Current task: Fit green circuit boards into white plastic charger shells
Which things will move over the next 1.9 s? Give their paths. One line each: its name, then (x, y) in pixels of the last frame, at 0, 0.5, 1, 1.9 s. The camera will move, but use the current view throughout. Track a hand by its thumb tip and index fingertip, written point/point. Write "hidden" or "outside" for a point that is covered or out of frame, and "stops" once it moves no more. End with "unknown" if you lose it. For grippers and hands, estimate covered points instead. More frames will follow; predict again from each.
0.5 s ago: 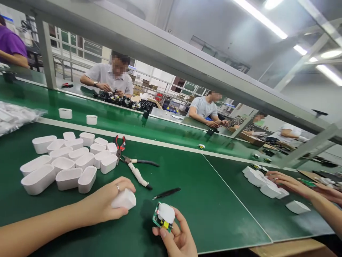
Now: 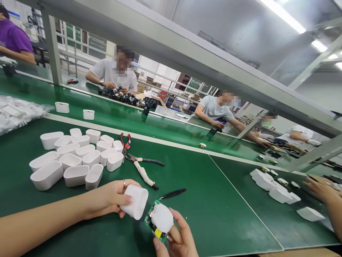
green circuit board with white pad: (159, 219) (147, 217) (143, 220) (134, 194)
left hand: (138, 199)/(141, 190) (137, 199)/(144, 189) (138, 198)/(144, 188) (136, 184)/(140, 189)

